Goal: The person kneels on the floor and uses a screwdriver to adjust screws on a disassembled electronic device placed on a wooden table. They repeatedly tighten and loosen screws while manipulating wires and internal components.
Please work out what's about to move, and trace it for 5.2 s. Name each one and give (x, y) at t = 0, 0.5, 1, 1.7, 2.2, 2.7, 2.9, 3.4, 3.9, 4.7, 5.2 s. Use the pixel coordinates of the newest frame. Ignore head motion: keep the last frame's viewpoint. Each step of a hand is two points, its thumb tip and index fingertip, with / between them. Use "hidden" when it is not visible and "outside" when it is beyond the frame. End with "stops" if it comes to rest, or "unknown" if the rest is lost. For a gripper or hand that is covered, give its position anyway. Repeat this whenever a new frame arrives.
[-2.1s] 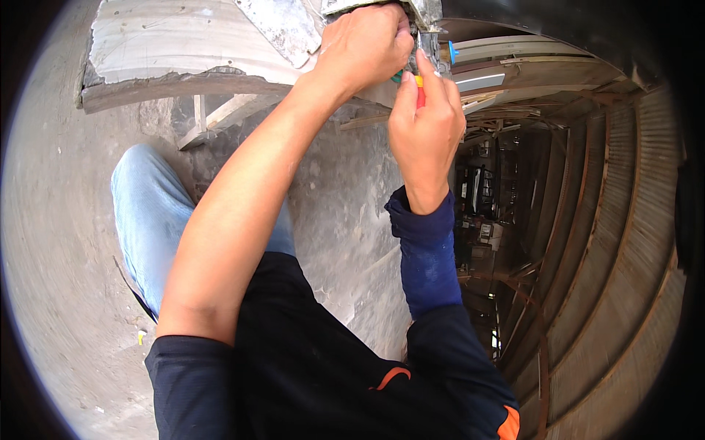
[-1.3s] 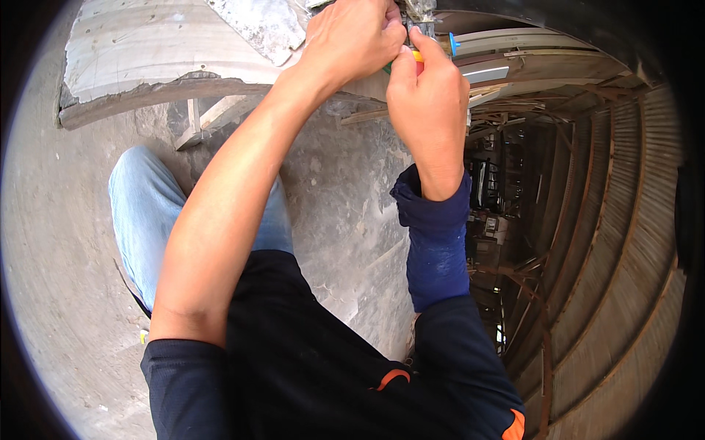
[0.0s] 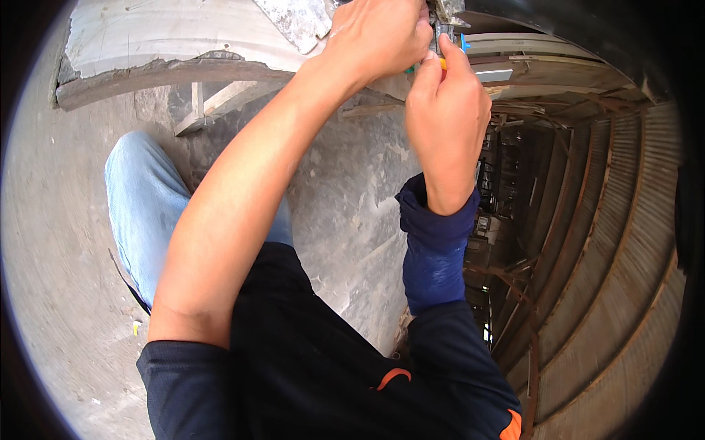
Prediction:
red and yellow screwdriver: (443, 65) (441, 69) (447, 73) (431, 64) (448, 71) (443, 71) (434, 64) (448, 78) (430, 71) (442, 65) (402, 78)
left hand: (414, 18)/(403, 19) (413, 15)/(402, 18) (413, 15)/(401, 19) (414, 18)/(400, 23) (413, 16)/(400, 19) (411, 17)/(398, 21) (409, 16)/(396, 20) (406, 17)/(394, 22) (405, 14)/(391, 20) (398, 8)/(386, 16) (410, 15)/(390, 11)
right hand: (430, 60)/(441, 44) (447, 50)/(433, 38) (434, 70)/(440, 50) (419, 57)/(432, 37) (451, 59)/(443, 46) (430, 66)/(441, 44) (422, 58)/(434, 37) (436, 74)/(438, 56) (418, 64)/(427, 45) (431, 58)/(432, 37) (388, 74)/(401, 52)

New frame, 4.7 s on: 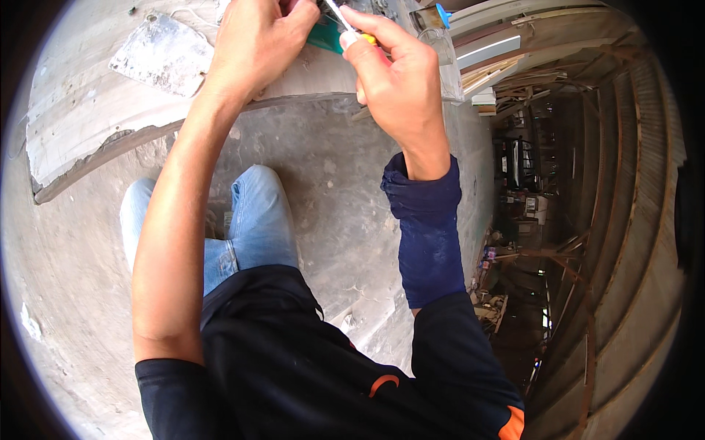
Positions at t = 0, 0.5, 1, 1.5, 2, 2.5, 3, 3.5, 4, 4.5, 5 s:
red and yellow screwdriver: (367, 41) (341, 72) (317, 62) (323, 77) (331, 49) (342, 61) (335, 61) (340, 42) (361, 18) (360, 85) (321, 94)
left hand: (302, 1)/(295, 15) (316, 3)/(300, 7) outside (240, 11)/(239, 19) outside outside/(283, 9) (305, 40)/(298, 36) outside (254, 10)/outside outside outside
right hand: (346, 39)/(345, 15) (320, 73)/(330, 44) (307, 63)/(310, 34) (314, 85)/(316, 48) (319, 46)/(323, 18) (328, 61)/(334, 33) (317, 57)/(337, 34) (324, 39)/(343, 12) (340, 16)/(361, 7) (337, 88)/(341, 61) (303, 93)/(313, 69)

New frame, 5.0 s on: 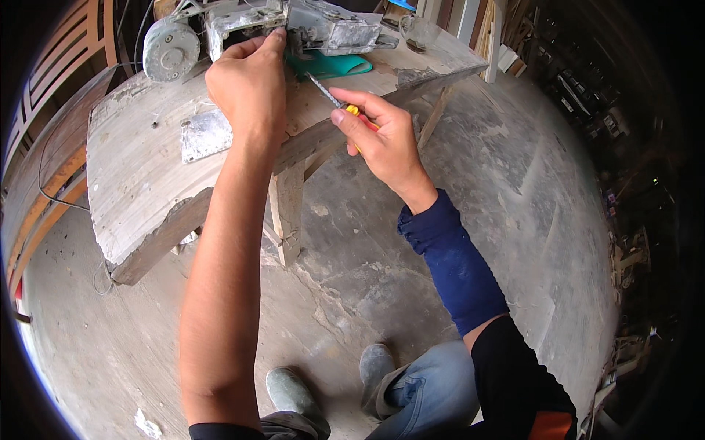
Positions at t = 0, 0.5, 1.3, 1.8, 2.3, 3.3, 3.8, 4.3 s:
red and yellow screwdriver: (350, 110) (356, 118) (323, 67) (322, 65) (314, 66) (344, 73) (343, 80) (346, 75)
left hand: (280, 34)/(266, 41) (285, 32)/(280, 38) (271, 37)/(276, 44) (274, 36)/(281, 44) (277, 37)/(281, 43) (291, 34)/(277, 34) (283, 35)/(278, 41) (258, 32)/(262, 41)
right hand: (334, 116)/(330, 96) (339, 123)/(334, 103) (308, 69)/(312, 55) (307, 63)/(311, 51) (311, 47)/(300, 53) (323, 73)/(327, 61) stops

